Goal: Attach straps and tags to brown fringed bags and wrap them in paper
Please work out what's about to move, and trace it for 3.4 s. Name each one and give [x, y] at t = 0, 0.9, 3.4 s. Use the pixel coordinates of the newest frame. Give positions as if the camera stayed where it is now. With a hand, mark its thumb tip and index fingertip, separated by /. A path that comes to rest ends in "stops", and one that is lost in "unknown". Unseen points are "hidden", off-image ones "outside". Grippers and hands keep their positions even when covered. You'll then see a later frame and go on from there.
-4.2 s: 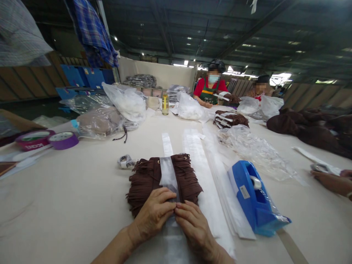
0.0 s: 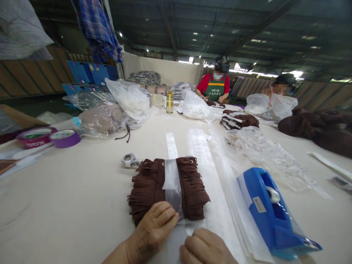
translucent paper wrapping strip: [173, 187] [172, 177] [171, 179]
left hand: [172, 225]/[180, 219] [173, 200]/[178, 195] [176, 199]/[176, 187]
right hand: [188, 239]/[186, 254] [176, 189]/[179, 192] [209, 203]/[211, 214]

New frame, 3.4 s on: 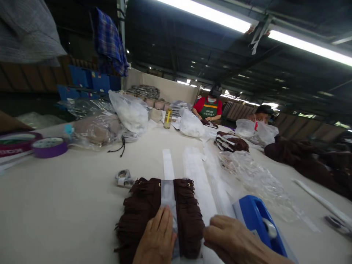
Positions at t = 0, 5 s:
brown fringed bag: [161, 219] [163, 201]
left hand: [174, 232]/[173, 215] [161, 201]/[164, 189]
right hand: [211, 239]/[214, 254] [183, 192]/[176, 183]

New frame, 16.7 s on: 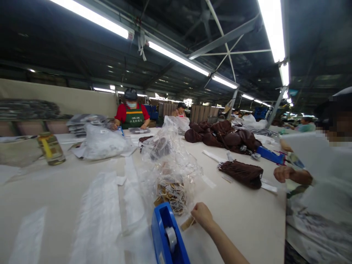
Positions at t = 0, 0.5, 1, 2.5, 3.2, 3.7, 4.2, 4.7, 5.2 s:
brown hang tag with string: [187, 224] [188, 187] outside hidden hidden hidden hidden hidden hidden
right hand: [191, 206]/[193, 210] [188, 179]/[191, 180] [152, 227]/[154, 225] unknown

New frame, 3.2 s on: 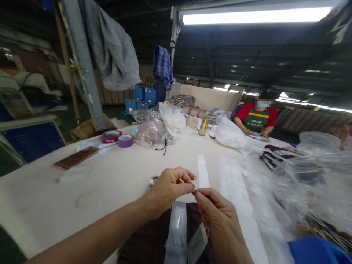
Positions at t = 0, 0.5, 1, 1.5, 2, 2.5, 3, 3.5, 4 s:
brown fringed bag: [168, 236] [170, 225] [158, 226] [159, 220] [150, 215] [152, 215] [146, 214] stops
coiled wrapped strap: [153, 182] [153, 182] [153, 182] [153, 182] [153, 184] [158, 187] [153, 181] [154, 179] [157, 180]
brown hang tag with string: [197, 243] [171, 220] hidden hidden hidden hidden [176, 198] [176, 197] [174, 196]
left hand: [194, 187]/[191, 190] [156, 212]/[163, 201] [132, 207]/[135, 209] [150, 197]/[152, 203] [145, 184]/[143, 196] [152, 188]/[146, 191] [149, 183]/[147, 184] [150, 178]/[147, 180] [152, 184]/[148, 186]
right hand: [195, 192]/[192, 199] [161, 193]/[162, 202] [158, 198]/[158, 207] [158, 194]/[160, 207] [149, 190]/[147, 195] [151, 186]/[151, 192] [149, 201]/[147, 205] [150, 196]/[149, 201] [149, 196]/[149, 201]

